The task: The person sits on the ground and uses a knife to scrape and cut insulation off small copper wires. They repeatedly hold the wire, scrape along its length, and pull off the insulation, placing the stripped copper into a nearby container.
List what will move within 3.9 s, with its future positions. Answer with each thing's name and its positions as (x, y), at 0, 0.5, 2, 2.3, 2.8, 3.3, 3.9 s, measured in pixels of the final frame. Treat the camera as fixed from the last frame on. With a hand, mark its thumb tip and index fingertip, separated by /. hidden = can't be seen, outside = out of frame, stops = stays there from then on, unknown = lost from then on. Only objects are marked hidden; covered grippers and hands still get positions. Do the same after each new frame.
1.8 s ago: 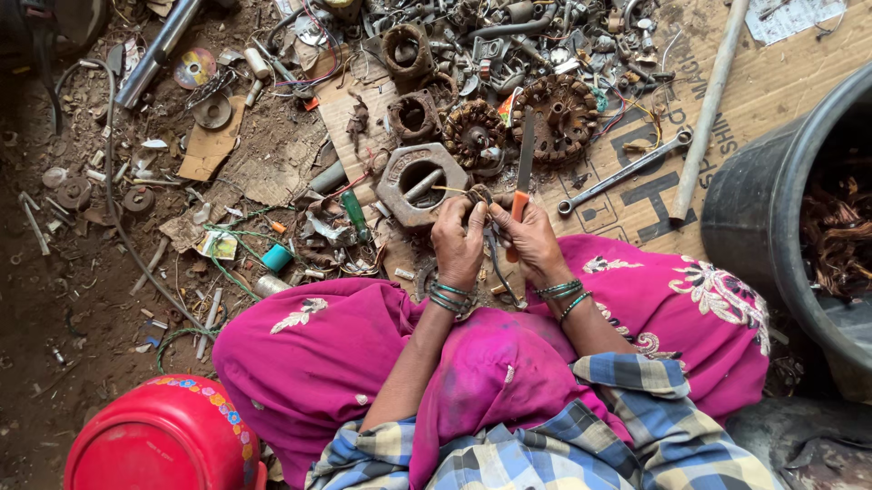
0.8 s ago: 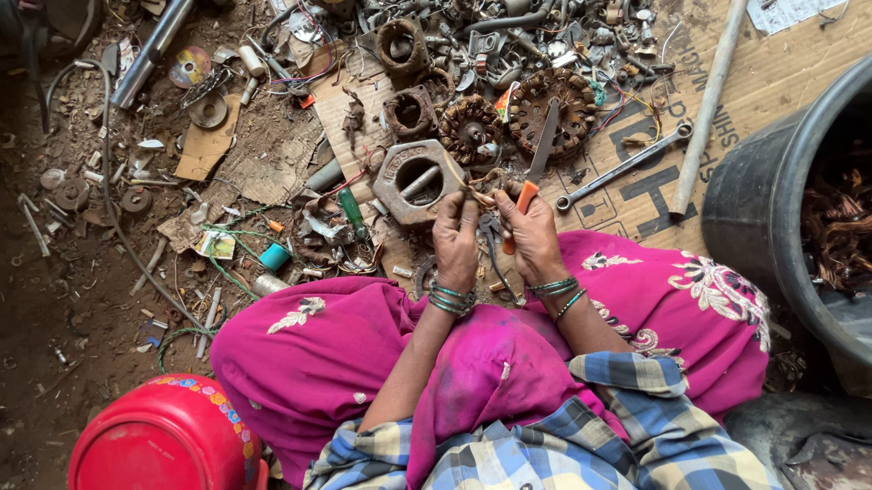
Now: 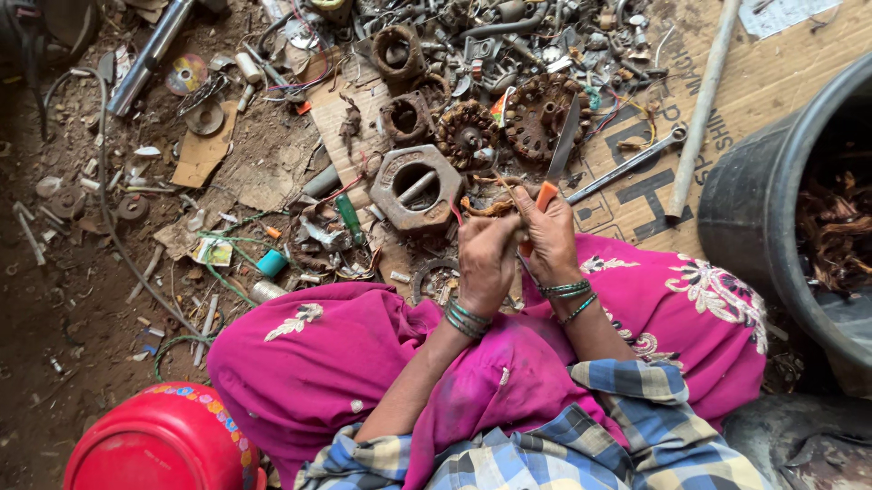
knife with orange handle: (552, 180) (587, 163) (551, 166) (557, 166) (557, 163) (562, 168) (533, 172)
small wrapped copper wire coil: (492, 206) (522, 181) (519, 191) (525, 190) (525, 186) (536, 198) (493, 195)
short piece of copper wire: hidden hidden (466, 202) (465, 202) (454, 146) hidden hidden
left hand: (519, 234)/(519, 224) (432, 226)/(433, 216) (448, 208)/(461, 212) (457, 217)/(462, 204) (447, 170)/(450, 156) (523, 177)/(544, 139) (480, 187)/(483, 172)
right hand: (523, 189)/(519, 191) (555, 166)/(549, 173) (523, 185)/(521, 180) (528, 180)/(525, 179) (529, 180)/(530, 180) (534, 174)/(535, 181) (512, 184)/(499, 192)

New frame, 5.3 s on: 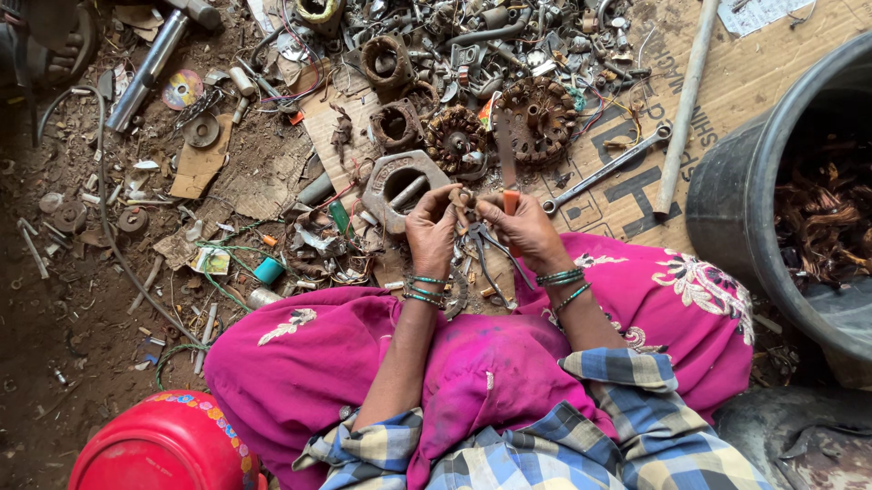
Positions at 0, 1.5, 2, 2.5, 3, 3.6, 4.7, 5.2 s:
knife with orange handle: (510, 188) (522, 178) (512, 188) (512, 187) (512, 182) (504, 199) (479, 199) (478, 193)
left hand: (458, 198)/(457, 186) (455, 204)/(454, 190) (473, 225)/(474, 200) (468, 211)/(472, 200) (461, 201)/(466, 188) (454, 198)/(455, 209) (431, 204)/(436, 195) (445, 209)/(449, 207)
right hand: (484, 205)/(478, 202) (485, 201)/(482, 190) (488, 197)/(477, 196) (491, 201)/(482, 203) (499, 198)/(487, 207) (481, 201)/(476, 197) (470, 216)/(471, 230) (468, 220)/(469, 235)

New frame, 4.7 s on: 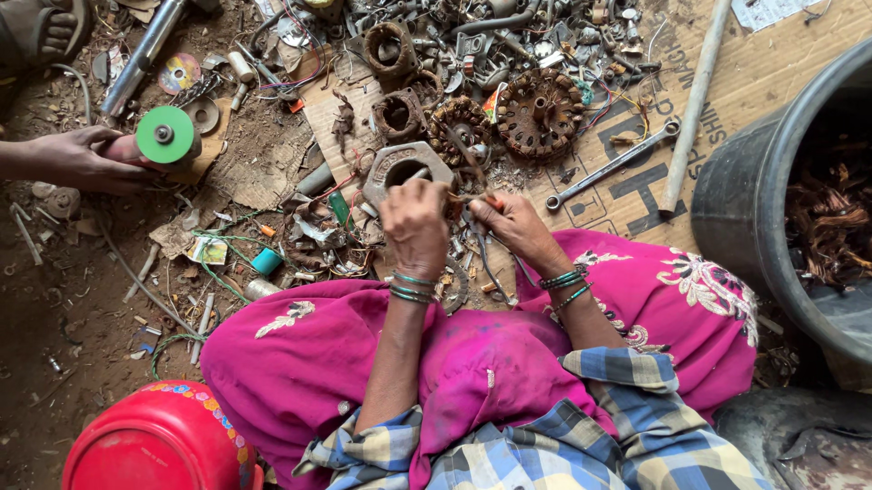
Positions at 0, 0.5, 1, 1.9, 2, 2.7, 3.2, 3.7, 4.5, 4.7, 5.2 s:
knife with orange handle: (484, 191) (484, 184) (516, 192) (471, 224) (462, 236) (541, 189) (521, 194) (478, 227) (508, 205) (501, 208) (498, 237)
small wrapped copper wire coil: (458, 203) (455, 204) (491, 198) (433, 220) (426, 232) (492, 198) (471, 208) (451, 203) (485, 209) (469, 204) (458, 234)
left hand: (435, 193)/(440, 185) (449, 199)/(452, 198) (484, 217)/(483, 224) (406, 188)/(425, 201) (396, 190)/(409, 204) (439, 214)/(425, 193) (467, 210)/(472, 185) (457, 201)/(462, 206) (476, 208)/(476, 195) (465, 203)/(464, 195) (461, 207)/(470, 211)
right hand: (474, 207)/(475, 222) (473, 212)/(473, 227) (497, 180)/(505, 191) (452, 228)/(453, 216) (445, 247)/(439, 235) (502, 204)/(497, 191) (487, 210)/(480, 200) (480, 217)/(467, 202) (485, 195)/(484, 198) (475, 199)/(476, 190) (474, 228)/(468, 215)

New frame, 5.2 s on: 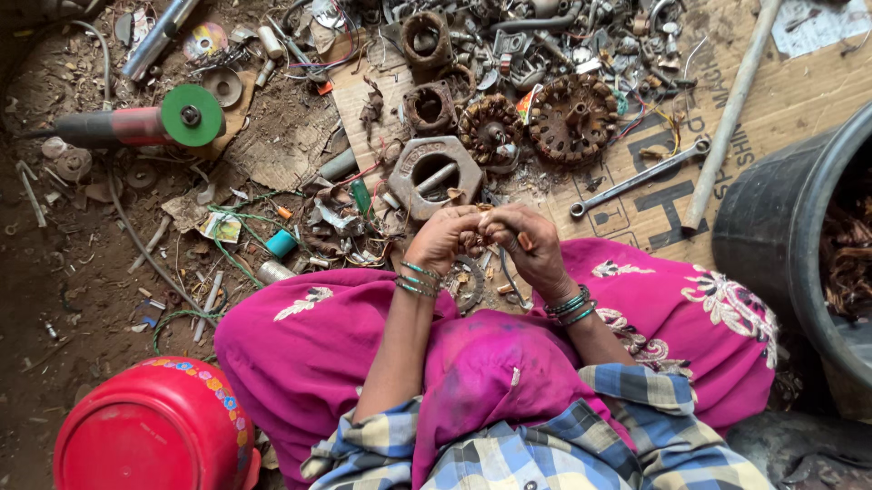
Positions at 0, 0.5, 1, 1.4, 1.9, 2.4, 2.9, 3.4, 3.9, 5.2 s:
knife with orange handle: (522, 238) (553, 185) (540, 193) (787, 242) (554, 218) (555, 207) (638, 161) (552, 185) (542, 191) (521, 204)
small wrapped copper wire coil: (480, 231) (511, 200) (494, 200) (380, 172) (480, 192) (512, 214) (555, 260) (488, 237) (489, 231) (490, 215)
left hand: (483, 205)/(492, 209) (512, 210)/(510, 190) (486, 209)/(480, 191) (428, 181)/(429, 176) (474, 191)/(483, 194) (519, 222)/(517, 231) (552, 263)/(551, 260) (473, 204)/(505, 224) (470, 209)/(499, 241) (482, 216)/(485, 214)
right hand: (499, 227)/(493, 214) (534, 185)/(519, 199) (518, 206)/(516, 216) (732, 209)/(700, 230) (518, 206)/(527, 178) (527, 199)/(526, 197) (603, 148)/(601, 147) (522, 201)/(506, 192) (508, 213)/(500, 203) (499, 211)/(499, 210)

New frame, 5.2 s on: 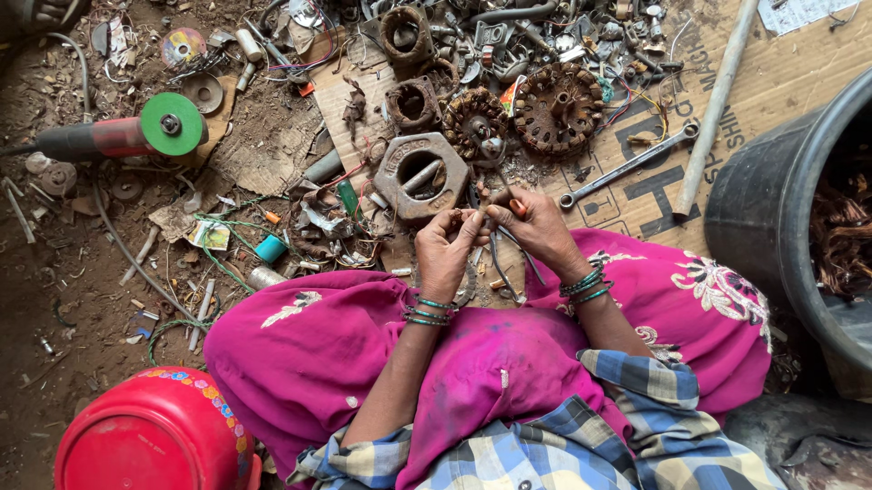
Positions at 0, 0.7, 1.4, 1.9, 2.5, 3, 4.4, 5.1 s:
knife with orange handle: (514, 201) (533, 210) (533, 188) (533, 188) (534, 187) (570, 176) stops
dark metal pliers: (499, 245) (499, 245) (499, 245) (499, 245) (499, 245) (495, 247) (413, 296) (449, 248)
small wrapped copper wire coil: (482, 214) (440, 205) (494, 206) (492, 207) (459, 193) (442, 205) stops
left hand: (475, 215)/(478, 213) (452, 205)/(448, 209) (488, 224)/(487, 198) (472, 214)/(486, 220) (451, 209)/(447, 198) (440, 216)/(431, 211) (443, 219)/(432, 225) (439, 218)/(429, 217)
right hand: (491, 210)/(491, 209) (500, 212)/(502, 218) (510, 201)/(506, 206) (515, 187)/(503, 212) (517, 191)/(519, 180) (496, 256)/(533, 231) (483, 271)/(469, 238) (476, 241)/(477, 244)

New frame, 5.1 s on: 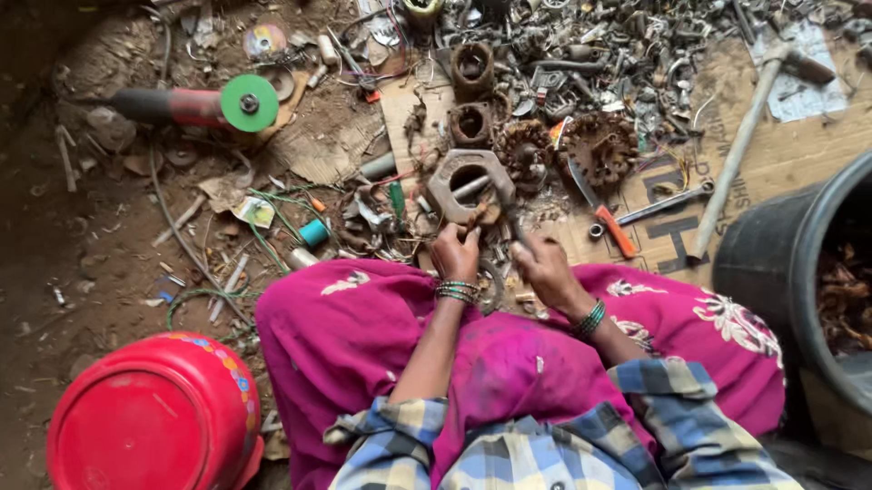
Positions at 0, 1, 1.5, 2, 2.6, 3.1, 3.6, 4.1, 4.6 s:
dark metal pliers: (514, 225) (534, 209) (540, 216) (538, 190) stops
small wrapped copper wire coil: (482, 216) (479, 205) (516, 213) (533, 206) (506, 208) (510, 215) (523, 224) (518, 220) (531, 236)
left hand: (473, 224)/(463, 222) (478, 224)/(466, 226) (504, 223)/(501, 212) (515, 221)/(498, 184) (504, 206)/(507, 204) (509, 215)/(505, 204) (522, 221)/(524, 210) (524, 228)/(520, 215) (527, 251)/(537, 240)
right hand: (514, 241)/(511, 248) (531, 249)/(525, 234) (558, 209)/(540, 214) (551, 206)/(545, 196) (512, 219)/(517, 201) (514, 223)/(517, 221) (535, 220)/(530, 225) (523, 223)/(521, 220) (532, 229)/(529, 231)

